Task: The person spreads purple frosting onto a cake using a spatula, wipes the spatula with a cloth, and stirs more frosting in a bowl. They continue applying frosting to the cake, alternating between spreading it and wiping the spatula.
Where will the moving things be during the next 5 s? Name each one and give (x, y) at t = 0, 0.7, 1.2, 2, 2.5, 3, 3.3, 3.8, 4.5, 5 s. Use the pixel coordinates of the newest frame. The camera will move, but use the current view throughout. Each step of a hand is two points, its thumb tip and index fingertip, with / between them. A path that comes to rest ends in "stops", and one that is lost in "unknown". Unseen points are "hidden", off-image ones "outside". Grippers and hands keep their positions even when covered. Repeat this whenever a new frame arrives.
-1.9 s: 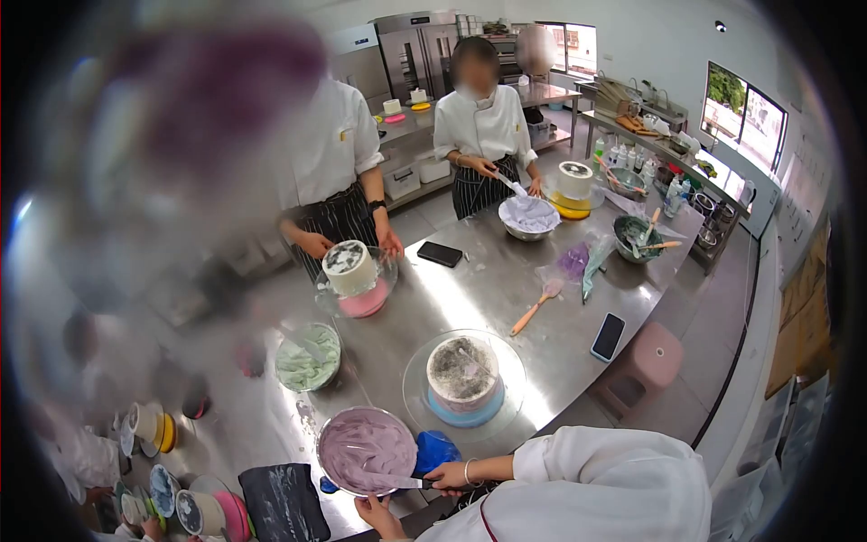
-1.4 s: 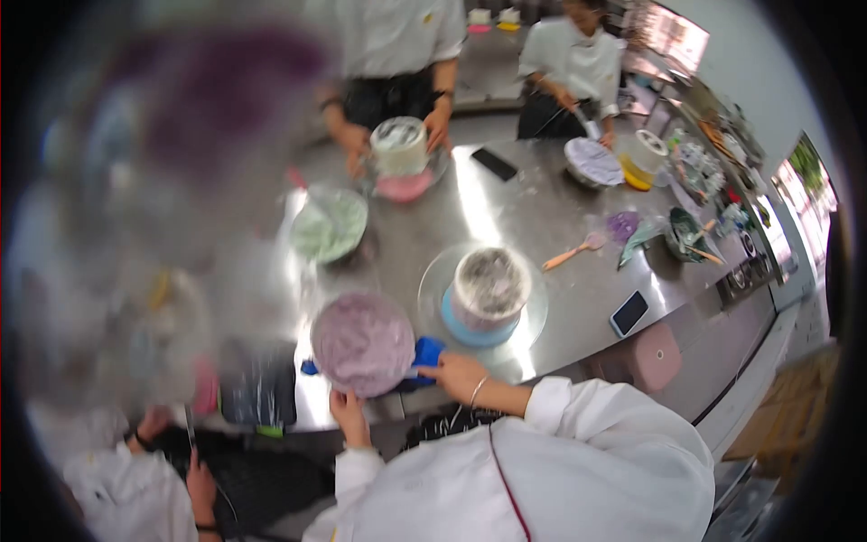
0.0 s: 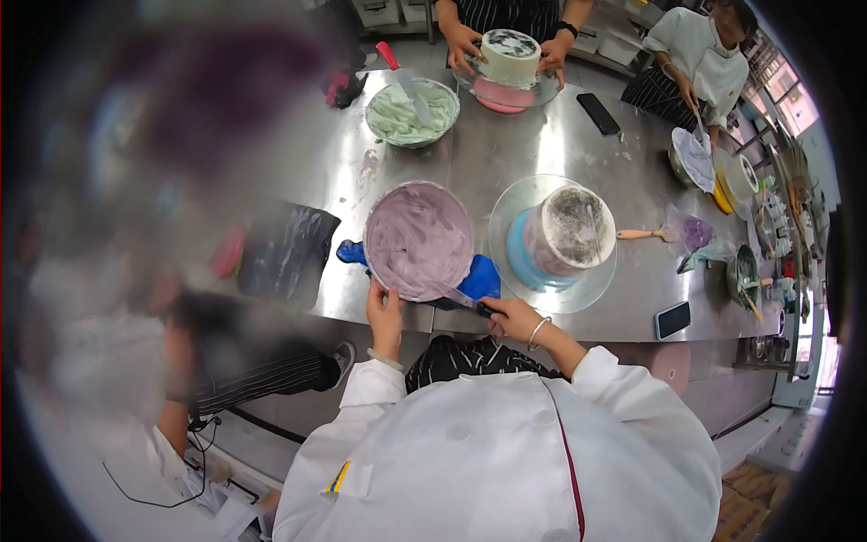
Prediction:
metal icing spatula with black handle: (459, 297) (453, 300) (451, 303) (440, 302) (447, 288) (562, 208) (536, 198) (539, 202) (530, 201) (536, 214)
left hand: (392, 288)/(384, 272) (397, 292)/(387, 275) (399, 290)/(392, 276) (402, 291)/(395, 286) (379, 281)/(374, 277) (455, 292)/(462, 292) (489, 267)/(499, 266) (484, 256)/(497, 254) (481, 256)/(497, 254) (480, 260)/(492, 261)
right hand: (494, 316)/(479, 302) (470, 312)/(462, 302) (465, 314)/(460, 313) (459, 315)/(453, 313) (471, 309)/(464, 301) (628, 221)/(619, 206) (559, 199)/(560, 197) (574, 222)/(575, 215) (562, 201)/(562, 196) (569, 223)/(571, 216)

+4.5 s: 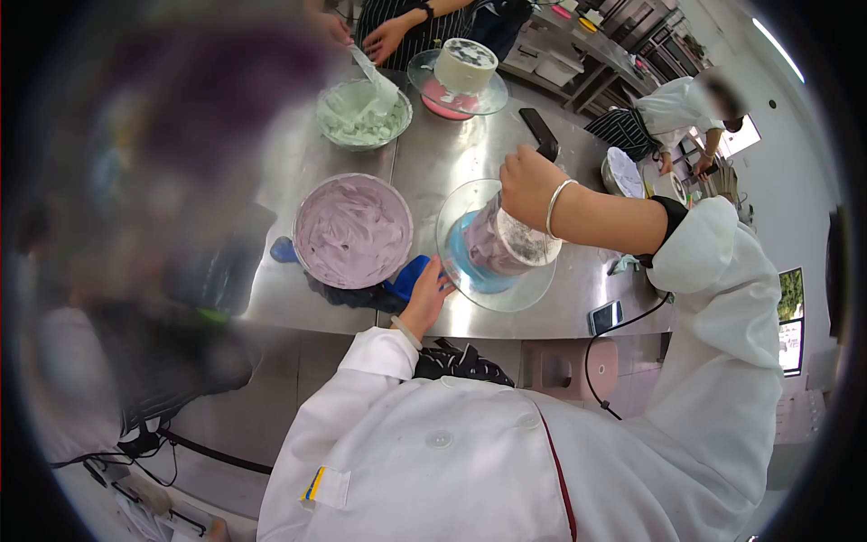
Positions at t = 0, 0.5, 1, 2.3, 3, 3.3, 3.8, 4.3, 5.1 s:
metal icing spatula with black handle: (500, 201) (507, 213) (504, 210) (504, 214) (403, 262) (379, 288) (533, 206) (514, 217) (507, 213)
left hand: (435, 256)/(446, 255) (432, 260)/(439, 263) (430, 261)/(441, 267) (428, 270)/(445, 272) (328, 280)/(332, 278) (325, 281)/(328, 279) (442, 284)/(453, 282) (445, 284)/(458, 279) (436, 281)/(449, 276)
right hand: (532, 202)/(531, 198) (538, 222)/(540, 216) (540, 217)/(542, 216) (537, 232)/(539, 225) (444, 266)/(440, 259) (416, 311)/(407, 299) (578, 213)/(569, 205) (544, 231)/(547, 226) (536, 215)/(539, 214)

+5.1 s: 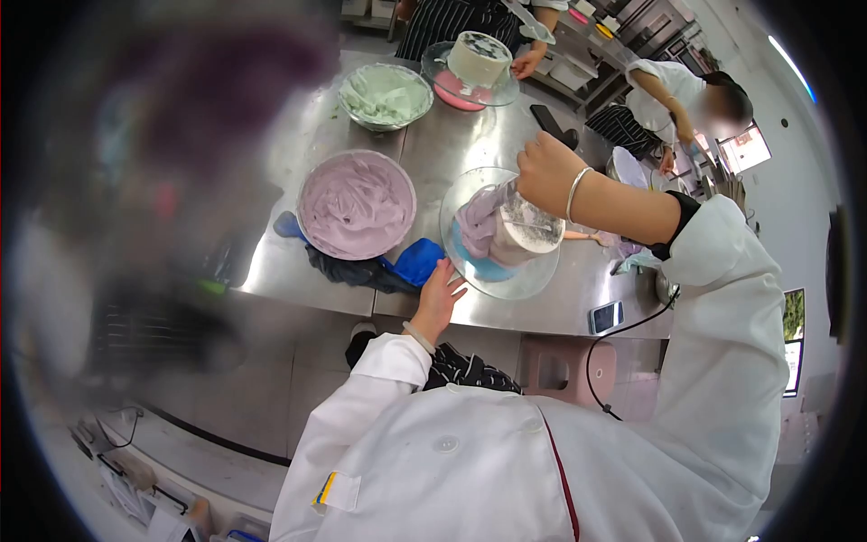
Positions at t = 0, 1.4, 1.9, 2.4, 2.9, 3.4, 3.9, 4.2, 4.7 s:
metal icing spatula with black handle: (512, 188) (534, 181) (515, 170) (530, 206) (539, 219) (494, 298) (541, 267) (496, 293) (539, 278)
right hand: (541, 192)/(544, 191) (576, 179)/(569, 178) (538, 155)/(526, 164) (561, 209)/(559, 206) (583, 234)/(569, 222) (513, 349)/(509, 321) (580, 299)/(574, 283) (533, 332)/(525, 315) (576, 312)/(569, 296)

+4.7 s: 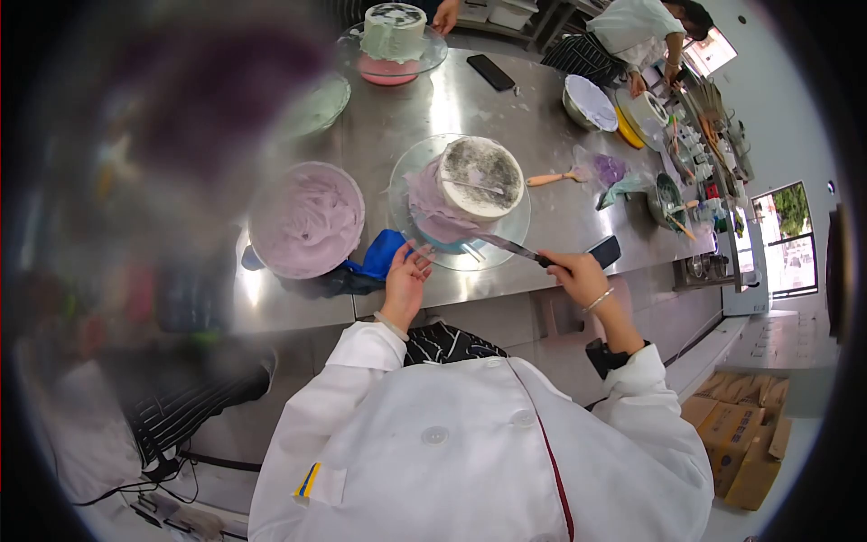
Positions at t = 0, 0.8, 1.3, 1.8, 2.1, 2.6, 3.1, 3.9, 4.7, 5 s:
metal icing spatula with black handle: (504, 244) (460, 194) (461, 192) (441, 179) (343, 237) (320, 270) (479, 111) (439, 162) (438, 162) (437, 140)
left hand: (419, 271)/(414, 241) (406, 262)/(401, 235) (408, 261)/(401, 238) (384, 275)/(385, 255) (286, 281)/(286, 275) (285, 284)/(286, 279) (411, 227)/(416, 224) (419, 251)/(423, 242) stops
right hand: (553, 270)/(542, 254) (493, 190)/(498, 189) (498, 193)/(501, 191) (498, 178)/(482, 168) (371, 243)/(365, 235) (350, 287)/(342, 276) (538, 109)/(515, 98) (482, 165)/(485, 159) (469, 162)/(470, 158) (477, 141)/(474, 137)

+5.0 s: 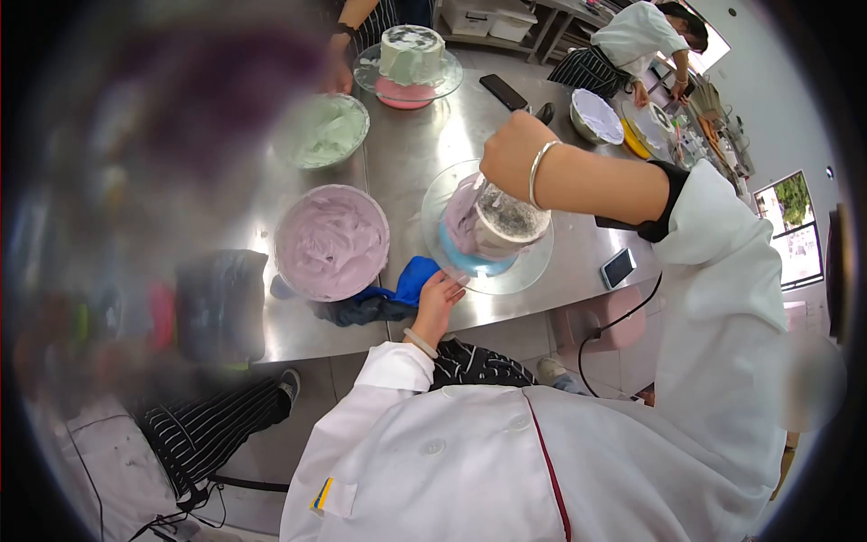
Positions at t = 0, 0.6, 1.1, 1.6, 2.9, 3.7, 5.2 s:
metal icing spatula with black handle: (482, 180) (472, 193) (484, 215) (484, 206) (453, 244) (492, 205) (497, 202)
round cake on glass turntable with blue base: (497, 217) (498, 220) (497, 224) (497, 224) (489, 219) (501, 236) (502, 228)
left hand: (450, 280)/(453, 268) (448, 278)/(454, 266) (443, 274)/(448, 264) (437, 271)/(437, 260) (416, 308)/(420, 298) (434, 278)/(437, 268) (416, 278)/(426, 264)
right hand: (520, 181)/(517, 177) (508, 184)/(506, 179) (511, 212)/(512, 208) (510, 203)/(513, 201) (525, 254)/(498, 238) (524, 208)/(528, 206) (528, 213)/(529, 212)

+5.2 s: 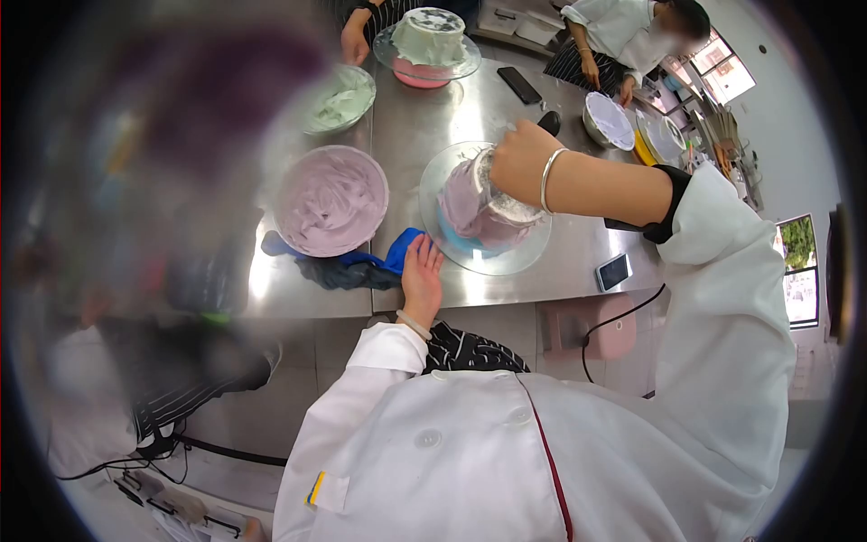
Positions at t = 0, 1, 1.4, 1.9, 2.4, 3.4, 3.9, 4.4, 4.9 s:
metal icing spatula with black handle: (493, 171) (516, 183) (521, 186) (520, 184) (522, 186) (525, 188) (524, 191) (489, 192) (437, 260)
left hand: (407, 246)/(419, 235) (438, 249)/(457, 255) (443, 252)/(464, 260) (427, 248)/(455, 253) (427, 248)/(453, 257) (413, 251)/(437, 250) (433, 249)/(460, 254) (394, 264)/(404, 261) (319, 249)/(323, 245)
right hand: (523, 185)/(524, 185) (537, 216)/(536, 206) (543, 220)/(542, 211) (544, 219)/(542, 211) (547, 218)/(545, 210) (549, 220)/(550, 215) (551, 222)/(551, 216) (564, 206)/(541, 189) (471, 294)/(465, 271)

